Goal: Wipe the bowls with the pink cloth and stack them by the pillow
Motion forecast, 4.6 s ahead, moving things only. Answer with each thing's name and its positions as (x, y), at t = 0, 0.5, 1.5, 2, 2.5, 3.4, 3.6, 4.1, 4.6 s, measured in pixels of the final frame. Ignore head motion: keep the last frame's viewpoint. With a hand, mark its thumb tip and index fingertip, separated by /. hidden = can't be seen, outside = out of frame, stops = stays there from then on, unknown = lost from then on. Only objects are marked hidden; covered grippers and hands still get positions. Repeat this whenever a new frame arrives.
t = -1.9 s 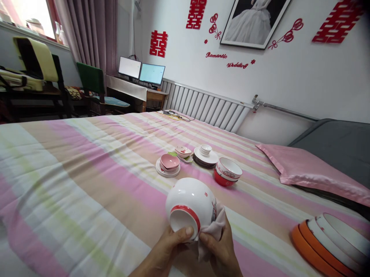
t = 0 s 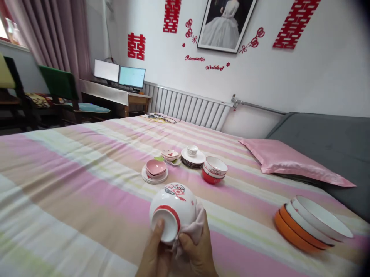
white bowl with red rim: (173, 211) (184, 216) (188, 219) (180, 216) (187, 214) (183, 209) (187, 218) (181, 209) (171, 202)
pink cloth: (193, 226) (209, 224) (210, 228) (198, 224) (204, 224) (200, 222) (206, 225) (196, 222) (183, 227)
left hand: (165, 217)/(170, 208) (180, 232)/(177, 209) (179, 222)/(185, 215) (176, 220)/(180, 213) (182, 224)/(192, 221) (180, 221)/(189, 215) (181, 224)/(188, 217) (177, 220)/(178, 210) (166, 212)/(177, 206)
right hand: (181, 234)/(191, 204) (202, 236)/(199, 203) (204, 224)/(201, 203) (187, 223)/(197, 204) (190, 230)/(200, 210) (184, 228)/(198, 209) (199, 221)/(201, 203) (185, 224)/(197, 205) (173, 240)/(182, 216)

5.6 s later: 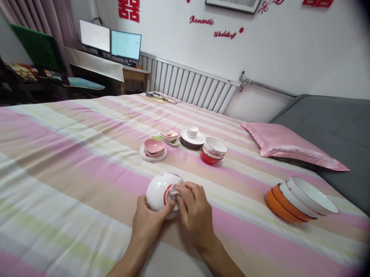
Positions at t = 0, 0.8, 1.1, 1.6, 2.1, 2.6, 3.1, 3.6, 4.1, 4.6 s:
white bowl with red rim: (164, 194) (169, 195) (171, 196) (173, 201) (176, 188) (188, 213) (180, 192) (175, 193) (167, 199) (165, 198)
pink cloth: (176, 194) (195, 218) (197, 216) (200, 194) (164, 202) (200, 186) (198, 200) (195, 214) (193, 211) (191, 212)
left hand: (169, 202)/(155, 197) (176, 207)/(158, 197) (172, 197)/(169, 191) (181, 209)/(184, 203) (178, 223)/(183, 205) (190, 241)/(187, 258) (170, 209)/(178, 207) (161, 196)/(170, 187) (158, 193)/(160, 187) (157, 193)/(159, 187)
right hand: (183, 197)/(176, 188) (187, 200)/(182, 199) (191, 196)/(186, 196) (200, 192)/(197, 182) (171, 224)/(161, 205) (205, 184)/(195, 175) unknown

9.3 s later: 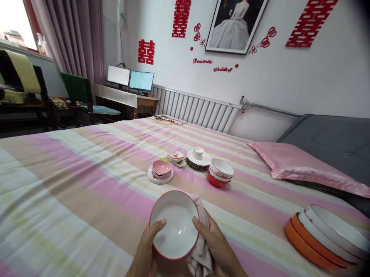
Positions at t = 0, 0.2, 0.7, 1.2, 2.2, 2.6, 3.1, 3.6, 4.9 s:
white bowl with red rim: (175, 225) (175, 225) (174, 225) (176, 224) (175, 223) (175, 224) (176, 222) (194, 240) (205, 274)
pink cloth: (201, 242) (201, 243) (201, 243) (201, 242) (201, 243) (201, 243) (202, 241) outside outside
left hand: (166, 218)/(167, 213) (166, 218)/(168, 213) (166, 217)/(168, 212) (167, 216)/(168, 212) (167, 218)/(169, 214) (167, 218)/(169, 214) (169, 216)/(170, 212) (190, 237)/(186, 222) (210, 271)/(204, 252)
right hand: (195, 214)/(193, 199) (195, 214)/(193, 198) (195, 214)/(192, 199) (196, 214)/(192, 199) (196, 214)/(194, 201) (196, 214)/(193, 200) (199, 212)/(192, 202) (249, 262)/(239, 254) (212, 272)/(201, 253)

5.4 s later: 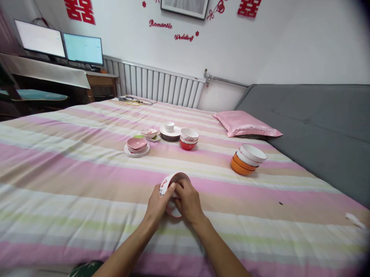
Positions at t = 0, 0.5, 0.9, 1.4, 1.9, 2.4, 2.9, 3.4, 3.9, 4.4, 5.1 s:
white bowl with red rim: (175, 191) (175, 198) (172, 185) (175, 182) (174, 183) (184, 188) (167, 182) (163, 189) (184, 199) (177, 195) (168, 191)
pink cloth: (175, 199) (178, 179) (176, 183) (181, 199) (187, 175) (178, 201) (201, 178) (167, 189) (194, 178) (172, 187) (184, 183)
left hand: (172, 185)/(171, 184) (171, 182)/(173, 182) (175, 187)/(166, 175) (177, 190)/(165, 171) (167, 182)/(169, 175) (173, 191)/(176, 180) (172, 188)/(159, 171) (171, 194)/(166, 178) (184, 213)/(176, 182) unknown
right hand: (180, 196)/(170, 186) (175, 187)/(168, 184) (175, 189)/(170, 177) (181, 206)/(171, 206) (189, 181)/(189, 173) (181, 199)/(172, 201) (205, 182)/(196, 169) (163, 194)/(160, 182) (193, 171)/(189, 165) (156, 209)/(150, 195) (192, 183)/(191, 166)

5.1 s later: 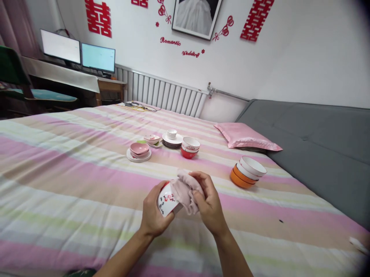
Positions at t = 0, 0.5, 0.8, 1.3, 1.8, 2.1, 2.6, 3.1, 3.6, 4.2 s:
white bowl with red rim: (169, 199) (173, 195) (175, 208) (173, 205) (175, 206) (178, 204) (172, 199) (179, 190) (176, 209) (169, 197)
pink cloth: (187, 192) (209, 202) (187, 198) (184, 198) (184, 198) (192, 190) (186, 196) (189, 195) (188, 192) (179, 202)
left hand: (170, 209)/(170, 183) (169, 207)/(169, 180) (179, 215)/(175, 188) (178, 212)/(176, 187) (172, 218)/(177, 190) (171, 213)/(175, 186) (163, 205)/(162, 182) (168, 199)/(162, 177) (172, 210)/(181, 189) (160, 202)/(161, 179)
right hand: (194, 192)/(194, 175) (213, 180)/(212, 168) (194, 185)/(188, 179) (196, 215)/(179, 184) (184, 199)/(174, 185) (190, 198)/(181, 181) (177, 194)/(175, 189) (182, 192)/(178, 188) (190, 200)/(179, 182) (173, 197)/(170, 190)

